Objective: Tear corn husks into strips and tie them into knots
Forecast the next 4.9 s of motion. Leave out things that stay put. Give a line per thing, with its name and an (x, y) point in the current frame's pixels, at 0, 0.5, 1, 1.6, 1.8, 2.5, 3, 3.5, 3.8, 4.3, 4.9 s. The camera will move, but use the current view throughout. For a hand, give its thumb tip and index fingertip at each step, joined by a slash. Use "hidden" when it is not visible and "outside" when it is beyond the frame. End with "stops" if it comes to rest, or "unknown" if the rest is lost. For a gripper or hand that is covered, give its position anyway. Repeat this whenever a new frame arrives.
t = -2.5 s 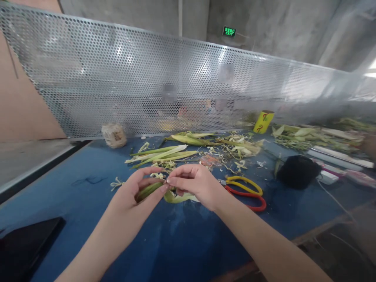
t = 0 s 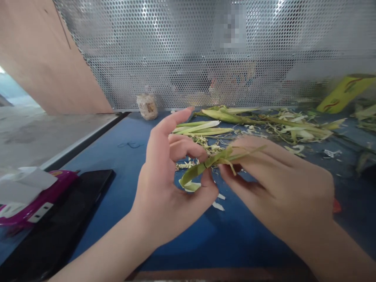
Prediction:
green corn husk bundle with frayed pale end: (209, 163) (208, 159) (209, 157) (211, 169) (214, 170) (203, 153) (200, 155) (201, 163) (201, 169) (210, 171) (212, 169)
left hand: (208, 175)/(193, 113) (209, 169)/(186, 113) (211, 164)/(185, 113) (187, 138)/(192, 119) (206, 150)/(193, 120) (199, 141)/(184, 123) (200, 142)/(182, 129) (198, 146)/(193, 139) (202, 153)/(196, 146) (204, 153)/(209, 139) (208, 158)/(209, 143)
right hand: (225, 159)/(216, 173) (231, 158)/(226, 176) (237, 155)/(234, 172) (228, 157)/(227, 163) (225, 158)/(227, 165) (231, 139)/(236, 145) (221, 140)/(227, 145) (203, 174)/(205, 160) (211, 169)/(206, 170) (218, 169)/(223, 173) (223, 167)/(226, 168)

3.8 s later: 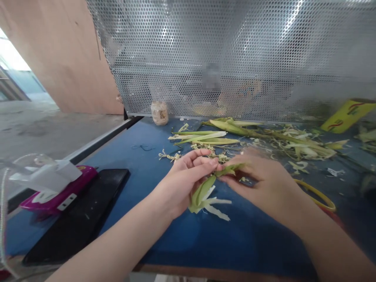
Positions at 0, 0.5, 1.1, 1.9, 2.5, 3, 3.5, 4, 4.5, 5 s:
green corn husk bundle with frayed pale end: (215, 175) (226, 177) (229, 175) (231, 173) (217, 196) (239, 181) (228, 189) (251, 189) (243, 166) (230, 168)
left hand: (217, 161)/(211, 154) (222, 161)/(225, 150) (228, 165)/(227, 153) (224, 156)/(221, 144) (226, 174)/(216, 160) (217, 165)/(224, 164) unknown
right hand: (224, 176)/(219, 177) (233, 175)/(237, 179) (238, 174)/(241, 175) (236, 162)/(236, 175) (233, 198)/(235, 212) (224, 174)/(215, 179) (236, 174)/(241, 185) (252, 170)/(249, 176) (248, 161)/(257, 172) (238, 169)/(228, 173)

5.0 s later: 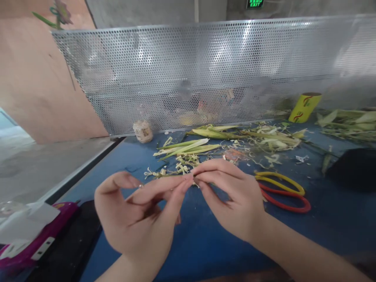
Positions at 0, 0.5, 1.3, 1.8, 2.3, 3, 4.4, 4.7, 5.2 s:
green corn husk bundle with frayed pale end: (196, 181) (200, 173) (202, 181) (202, 190) (204, 202) (204, 206) (213, 209) (215, 207) (213, 213)
right hand: (204, 180)/(194, 186) (205, 171)/(202, 178) (205, 172)/(207, 182) (208, 171)/(211, 179) (200, 183)/(202, 191) (195, 193)/(196, 198) (211, 207)/(211, 201) (213, 202)/(211, 188) (213, 211)/(211, 206)

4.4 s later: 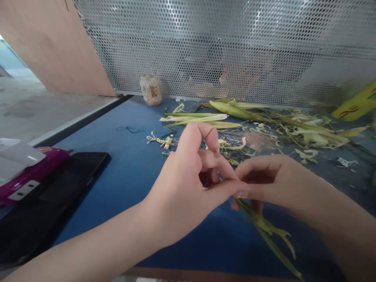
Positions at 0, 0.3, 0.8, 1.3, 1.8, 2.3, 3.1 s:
green corn husk bundle with frayed pale end: (240, 201) (245, 201) (239, 207) (235, 194) (239, 187) (272, 229) (242, 181)
left hand: (244, 184)/(213, 157) (253, 186)/(210, 160) (249, 189)/(222, 160) (241, 178)/(218, 131) (236, 173)/(253, 131) (250, 206)/(273, 187) (243, 192)/(242, 147)
right hand: (232, 196)/(232, 187) (237, 190)/(233, 170) (235, 202)/(230, 194) (231, 185)/(234, 186) (240, 176)/(243, 175) (246, 176)/(243, 179) (242, 177)/(251, 172)

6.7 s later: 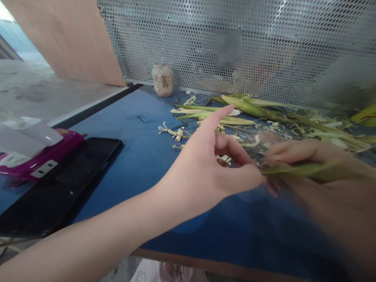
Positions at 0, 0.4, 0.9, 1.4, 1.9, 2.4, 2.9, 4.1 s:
green corn husk bundle with frayed pale end: (264, 170) (256, 163) (272, 162) (271, 166) (284, 172) (287, 168) (274, 177) (272, 173)
left hand: (259, 172)/(241, 107) (280, 200)/(257, 119) (260, 174)/(313, 87) (260, 183)/(284, 84) (256, 173)/(281, 87) (257, 174)/(316, 75) (270, 170)/(235, 92) (269, 173)/(255, 116)

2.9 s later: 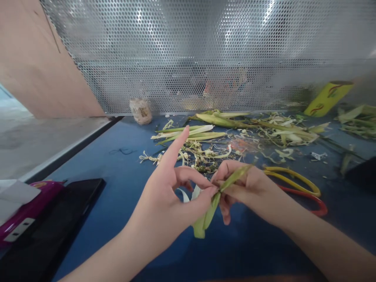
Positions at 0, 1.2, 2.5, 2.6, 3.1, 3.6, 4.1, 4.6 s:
green corn husk bundle with frayed pale end: (220, 191) (220, 187) (227, 221) (228, 220) (229, 216) (232, 228) (228, 232) (226, 217)
left hand: (215, 187)/(184, 130) (217, 188)/(203, 143) (210, 183)/(200, 163) (208, 184)/(197, 155) (216, 219)/(223, 165) (214, 213)/(230, 161) (227, 204)/(228, 155) (217, 192)/(205, 153)
right hand: (212, 184)/(220, 186) (217, 173)/(228, 178) (218, 217)/(221, 196) (218, 211)/(222, 194) (218, 210)/(222, 190) (220, 221)/(222, 199) (217, 225)/(212, 205) (218, 203)/(221, 200)

